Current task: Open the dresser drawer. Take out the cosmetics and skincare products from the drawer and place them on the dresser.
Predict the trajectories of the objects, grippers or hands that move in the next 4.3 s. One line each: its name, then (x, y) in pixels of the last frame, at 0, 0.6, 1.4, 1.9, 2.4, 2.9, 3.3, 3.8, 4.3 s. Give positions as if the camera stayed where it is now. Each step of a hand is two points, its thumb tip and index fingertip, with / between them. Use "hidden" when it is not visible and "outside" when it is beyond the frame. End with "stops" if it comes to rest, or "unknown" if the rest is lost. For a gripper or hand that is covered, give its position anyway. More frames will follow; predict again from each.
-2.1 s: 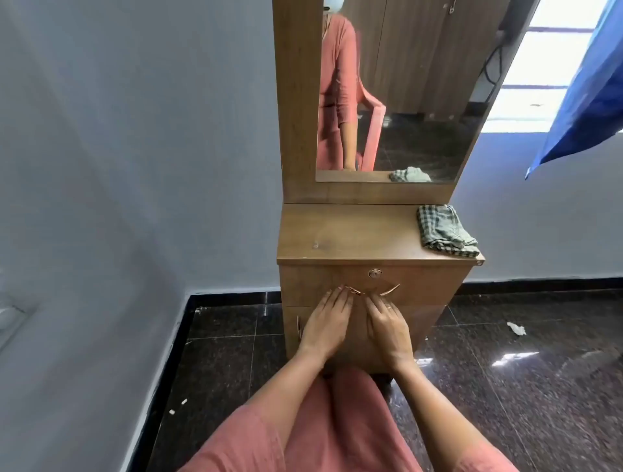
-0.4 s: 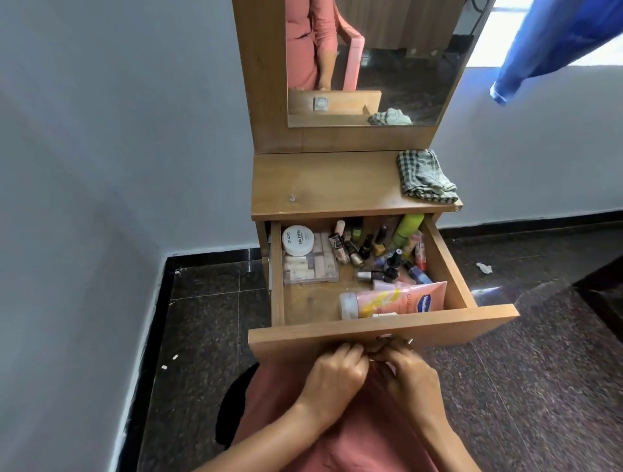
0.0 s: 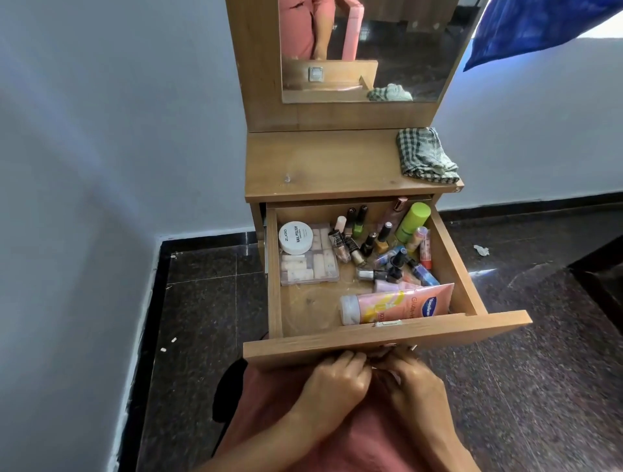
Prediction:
pink Vaseline lotion tube: (398, 305) (398, 305) (390, 311) (392, 297) (363, 198) (346, 129) stops
left hand: (358, 388)/(355, 399) (366, 391)/(365, 400) (361, 323)/(364, 295) (363, 302)/(357, 279) (321, 186)/(317, 193) (312, 112)/(306, 130) (310, 120)/(311, 131) (313, 133)/(312, 124) (379, 283)/(386, 281)

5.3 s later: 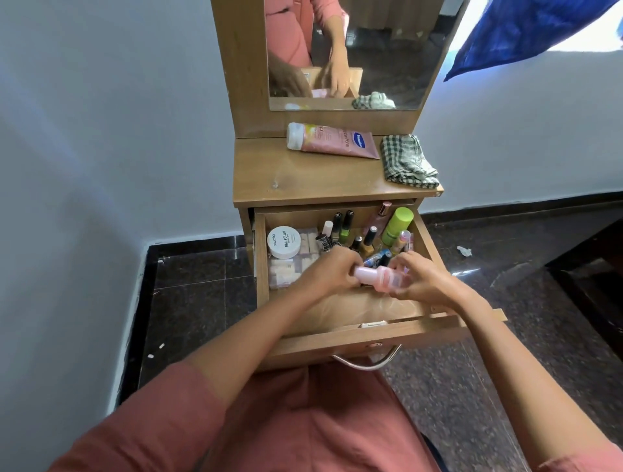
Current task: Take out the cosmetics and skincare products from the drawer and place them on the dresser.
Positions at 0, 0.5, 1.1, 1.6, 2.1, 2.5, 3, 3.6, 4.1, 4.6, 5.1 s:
small pink bottle with pale cap: (385, 279) (361, 181) (350, 125) (348, 125) (356, 129) stops
silver nail polish with wide black cap: (356, 270) (356, 270) (356, 270) (356, 270) (356, 270) (356, 270) (372, 317) (359, 290) (354, 252) (321, 170) (299, 148)
blue-grey nail polish with slim black cap: (381, 267) (381, 267) (381, 267) (381, 267) (381, 267) (381, 267) (381, 267) (383, 264) (387, 251) (356, 182) (323, 150)
left hand: (357, 278)/(362, 268) (334, 182)/(331, 166) (331, 115)/(328, 116) (326, 114)/(323, 112) (329, 137)/(336, 124) (356, 236)/(364, 234) (363, 316)/(365, 310) (357, 299)/(356, 287) (355, 260)/(354, 249) (326, 182)/(319, 163) (301, 157)/(294, 143)
right hand: (388, 293)/(388, 270) (372, 196)/(369, 169) (370, 140)/(360, 118) (373, 135)/(365, 117) (376, 143)/(369, 131) (371, 209)/(366, 203) (400, 278)/(393, 278) (384, 269)/(384, 250) (385, 252)/(384, 249) (360, 173)/(358, 170) (325, 143)/(325, 134)

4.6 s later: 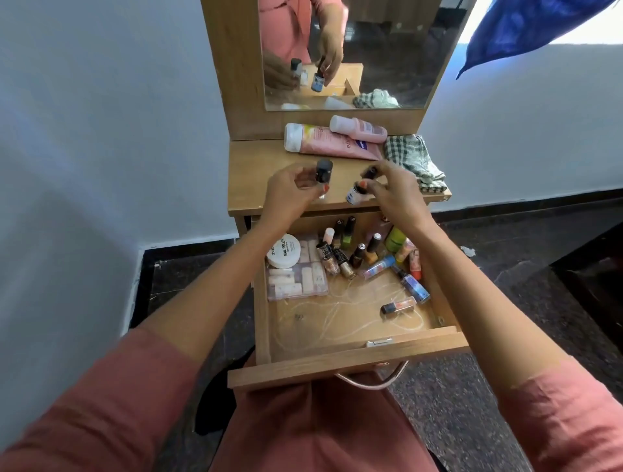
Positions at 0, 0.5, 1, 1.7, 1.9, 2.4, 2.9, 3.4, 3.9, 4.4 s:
silver nail polish with wide black cap: (322, 178) (298, 152) (297, 146) stops
blue-grey nail polish with slim black cap: (360, 189) (323, 152) (313, 147) (311, 144) (315, 148) stops
rose-gold nail polish with black cap: (328, 259) (328, 259) (328, 259) (328, 259) (328, 259) (328, 259) (327, 254) (328, 256) (331, 215) (326, 171)
gold nail polish with black cap: (344, 263) (344, 263) (344, 263) (344, 263) (344, 263) (344, 263) (343, 260) (345, 263) (352, 213) (345, 170)
left hand: (327, 188)/(319, 167) (301, 160)/(292, 146) (298, 158)/(293, 143) (287, 160)/(286, 140) (287, 169)/(283, 148) (314, 237)/(320, 227) (326, 249)/(323, 245) (328, 257)/(325, 244) (335, 211)/(332, 195) (325, 164)/(328, 148)
right hand: (363, 178)/(362, 174) (326, 145)/(325, 135) (316, 151)/(318, 134) (327, 159)/(327, 140) (329, 165)/(330, 146) (353, 238)/(348, 239) (344, 262)/(358, 261) (330, 268)/(356, 277) (344, 220)/(346, 220) (338, 176)/(340, 172)

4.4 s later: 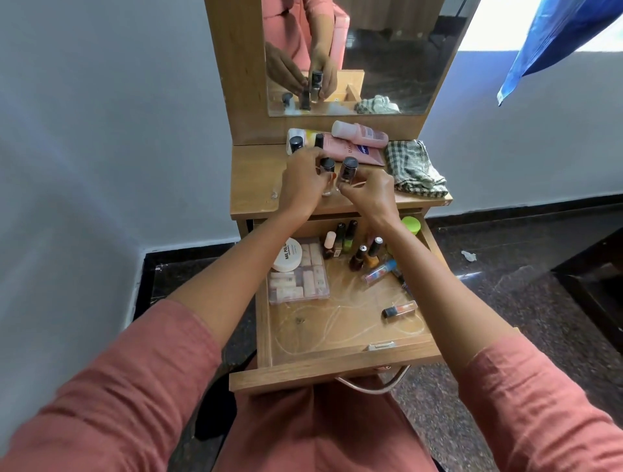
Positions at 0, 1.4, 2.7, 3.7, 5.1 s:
rose-gold nail polish with black cap: (328, 175) (303, 160) stops
gold nail polish with black cap: (347, 174) (320, 161) stops
dark maroon nail polish with black cap: (358, 258) (358, 258) (360, 254) (354, 222) (302, 181)
orange-yellow nail polish with black cap: (373, 253) hidden (374, 255) (376, 227) (315, 178)
left hand: (327, 169)/(330, 153) (289, 184)/(294, 172) (363, 251)/(366, 241) (352, 210)/(355, 195) (297, 167)/(299, 148)
right hand: (340, 181)/(342, 177) (325, 181)/(326, 177) (381, 250)/(370, 237) (382, 217)/(381, 200) (331, 175)/(333, 155)

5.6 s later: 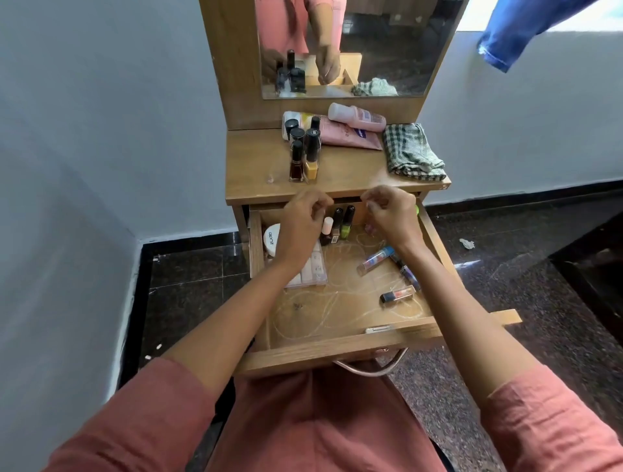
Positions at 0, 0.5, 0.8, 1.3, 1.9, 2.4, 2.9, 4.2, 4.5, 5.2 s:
lip balm tube with blue base: (376, 259) (376, 259) (376, 259) (379, 256) (380, 249) (380, 193) (339, 133) hidden (330, 137) (330, 137)
lip balm tube with yellow base: (404, 241) (404, 241) (404, 241) (404, 241) (404, 238) (396, 192) (353, 133) hidden (345, 140) (345, 140)
left hand: (319, 207)/(329, 202) (366, 264)/(364, 256) (368, 262)/(365, 258) (368, 260)/(365, 257) (371, 247)/(372, 238) (378, 166)/(380, 160) (335, 111)/(340, 102) (352, 119)/(359, 113) (376, 191)/(387, 189) (387, 304)/(385, 294)
right hand: (371, 203)/(364, 197) (394, 285)/(383, 281) (415, 261)/(416, 257) (416, 258)/(416, 252) (403, 231)/(414, 231) (398, 187)/(400, 178) (357, 122)/(358, 108) (378, 141)/(373, 132) (403, 183)/(396, 178) (409, 256)/(409, 256)

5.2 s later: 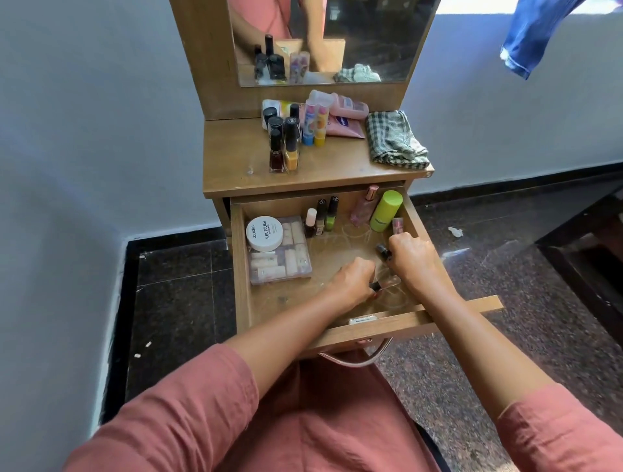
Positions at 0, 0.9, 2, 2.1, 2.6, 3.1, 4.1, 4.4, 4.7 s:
peach lip gloss with black cap: (386, 283) (367, 187) (334, 130) (334, 130) (336, 127) stops
small blue spray bottle: (387, 255) (382, 186) (348, 108) stops
dark nail polish with white cap: (311, 222) (311, 222) (311, 222) (311, 222) (311, 222) (311, 221) (312, 221) (321, 207) (326, 165)
lip balm tube with red base: (398, 227) (398, 227) (398, 227) (398, 227) (398, 227) (398, 227) (381, 235) (375, 221) (361, 161)
left hand: (373, 294)/(370, 284) (368, 171)/(368, 165) (332, 99)/(332, 89) (331, 100)/(333, 90) (350, 121)/(356, 117) (329, 206)/(339, 199) (308, 217)/(312, 212) (322, 200)/(322, 194) (330, 150)/(328, 142)
right hand: (394, 245)/(394, 245) (384, 186)/(385, 181) (364, 124)/(346, 111) (366, 125)/(352, 105) (368, 140)/(367, 131) (392, 221)/(386, 220) (382, 227)/(389, 230) (372, 205)/(375, 215) (357, 158)/(362, 150)

